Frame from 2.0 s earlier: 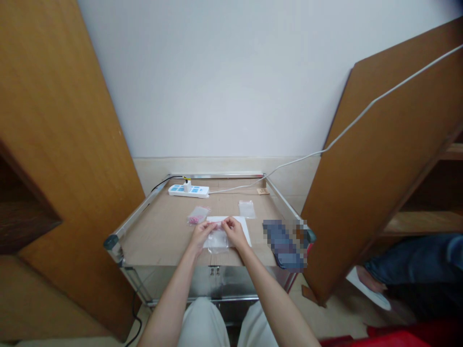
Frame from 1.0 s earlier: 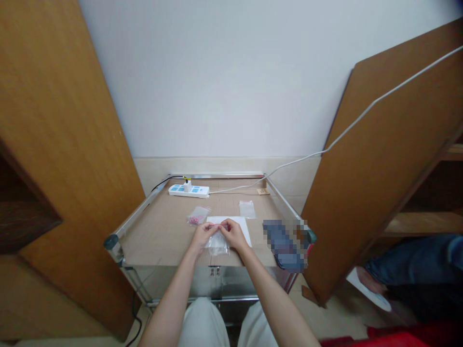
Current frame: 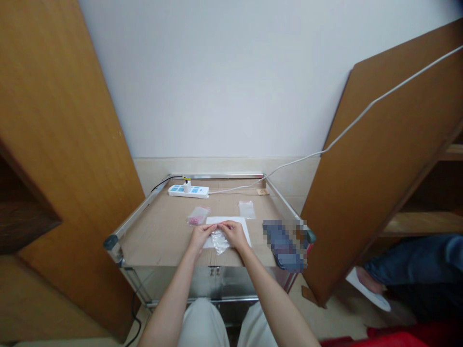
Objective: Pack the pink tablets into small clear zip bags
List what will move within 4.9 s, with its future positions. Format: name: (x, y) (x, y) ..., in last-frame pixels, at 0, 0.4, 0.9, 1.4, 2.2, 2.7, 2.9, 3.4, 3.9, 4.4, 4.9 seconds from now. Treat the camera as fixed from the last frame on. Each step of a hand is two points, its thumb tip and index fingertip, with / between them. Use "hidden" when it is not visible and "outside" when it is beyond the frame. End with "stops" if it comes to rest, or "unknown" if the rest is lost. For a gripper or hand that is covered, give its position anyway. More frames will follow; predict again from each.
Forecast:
small clear zip bag: (219, 239) (218, 238) (220, 228) (217, 221) (241, 207) (245, 208) stops
left hand: (217, 227)/(218, 225) (216, 225)/(218, 223) (217, 226)/(217, 222) (214, 223)/(213, 218) (211, 222)/(214, 222) (211, 222)/(214, 222) (211, 222)/(214, 222) (211, 222)/(214, 222) (201, 222)/(190, 213) (198, 223)/(195, 213) (196, 221)/(197, 221)
right hand: (221, 225)/(218, 225) (221, 226)/(216, 224) (229, 218)/(224, 223) (226, 220)/(221, 221) (245, 202)/(244, 201) (251, 213)/(248, 206) (252, 214)/(249, 206) (239, 211)/(237, 205) (233, 217)/(230, 214) stops

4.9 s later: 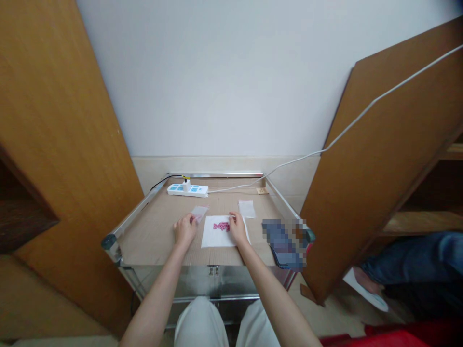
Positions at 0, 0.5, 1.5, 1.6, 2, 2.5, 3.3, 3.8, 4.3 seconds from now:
small clear zip bag: (198, 214) (206, 208) (213, 219) stops
left hand: (195, 220)/(196, 220) (195, 208)/(193, 209) (217, 219)/(216, 218) (216, 219)/(216, 219) (218, 222)/(218, 224) stops
right hand: (232, 218)/(229, 213) (232, 216)/(228, 213) (221, 223)/(219, 221) (221, 223)/(218, 222) (222, 223)/(220, 222) (222, 223)/(221, 224) (226, 222)/(225, 222) (225, 223)/(220, 220) (224, 222)/(219, 219)

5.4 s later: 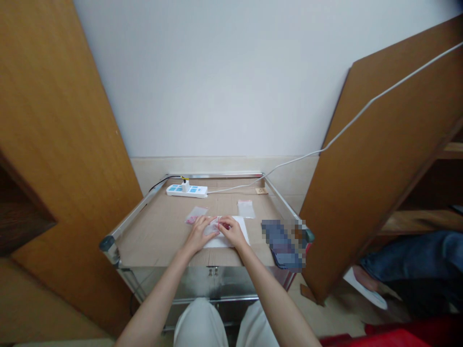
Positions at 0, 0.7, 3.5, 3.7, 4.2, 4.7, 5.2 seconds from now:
small clear zip bag: (212, 227) (212, 226) (220, 216) stops
left hand: (218, 233)/(218, 218) (217, 231)/(215, 217) (223, 223)/(219, 216) (223, 224)/(218, 218) (223, 231)/(225, 217) (223, 228)/(225, 219) (222, 220)/(220, 213)
right hand: (218, 225)/(217, 225) (222, 222)/(218, 229) (230, 214)/(222, 213) stops

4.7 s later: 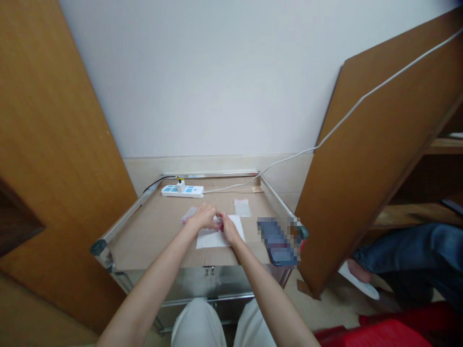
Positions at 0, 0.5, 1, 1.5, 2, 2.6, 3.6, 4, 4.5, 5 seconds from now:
small clear zip bag: (216, 220) (215, 217) (213, 220) (213, 230) (213, 235) (213, 238) stops
left hand: (218, 228)/(221, 218) (217, 220)/(216, 213) (213, 214)/(207, 201) (211, 224)/(212, 217) (211, 223)/(212, 224) (210, 223)/(212, 223) (207, 222)/(207, 224) (209, 224)/(208, 226) (212, 225)/(213, 224) (212, 226)/(213, 224)
right hand: (225, 214)/(215, 213) (224, 213)/(216, 214) (223, 215)/(218, 216) (220, 218)/(215, 220) (216, 222)/(213, 224) (215, 223)/(212, 224) (218, 221)/(217, 226) (218, 222)/(216, 223) stops

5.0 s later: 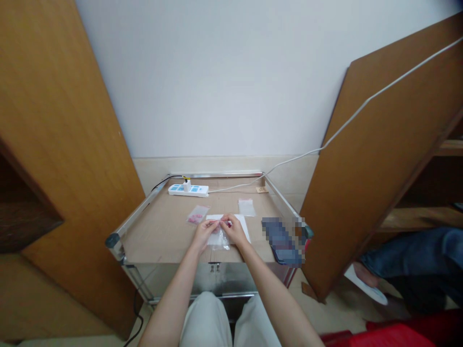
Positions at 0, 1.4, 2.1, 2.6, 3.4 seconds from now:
small clear zip bag: (218, 236) (219, 232) (220, 226) (219, 219) (244, 206)
right hand: (222, 222)/(222, 223) (224, 219)/(223, 221) (229, 215)/(226, 218) (228, 216)/(224, 217) (249, 206)/(247, 200)

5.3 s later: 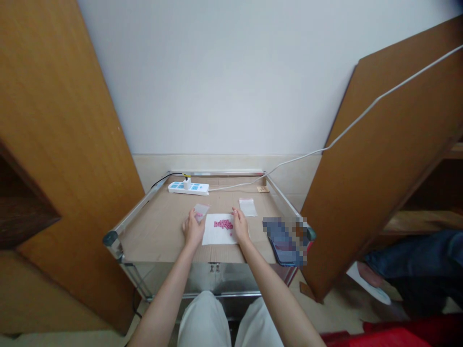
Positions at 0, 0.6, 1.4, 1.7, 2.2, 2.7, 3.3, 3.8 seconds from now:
small clear zip bag: (200, 211) (199, 211) (217, 215) (219, 216) (219, 219) stops
right hand: (236, 211)/(232, 208) (236, 211)/(232, 209) (231, 214)/(228, 215) (230, 214)/(226, 216) (226, 218)/(224, 226) (224, 220)/(221, 223) (222, 223)/(224, 227) (223, 223)/(226, 227)

